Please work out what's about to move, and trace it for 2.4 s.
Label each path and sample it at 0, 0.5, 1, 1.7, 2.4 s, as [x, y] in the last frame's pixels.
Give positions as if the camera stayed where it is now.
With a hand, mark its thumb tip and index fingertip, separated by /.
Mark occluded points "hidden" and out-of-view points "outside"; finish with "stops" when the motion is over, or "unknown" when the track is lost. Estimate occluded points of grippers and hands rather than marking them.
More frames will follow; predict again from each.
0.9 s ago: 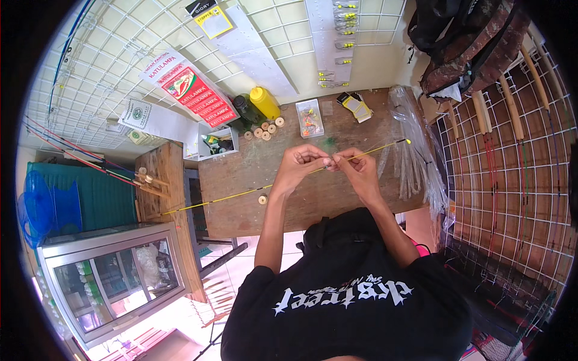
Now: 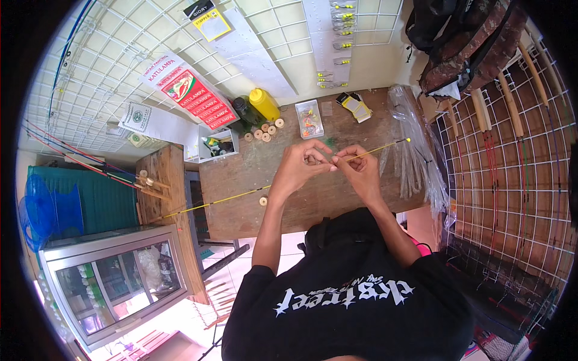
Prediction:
left hand: [334, 167]/[329, 157] [334, 166]/[333, 158] [331, 165]/[331, 162] [333, 162]/[329, 160] [323, 157]/[322, 156]
right hand: [336, 159]/[338, 155] [338, 158]/[340, 155] [336, 162]/[340, 162] [356, 154]/[356, 146] [393, 144]/[393, 132]

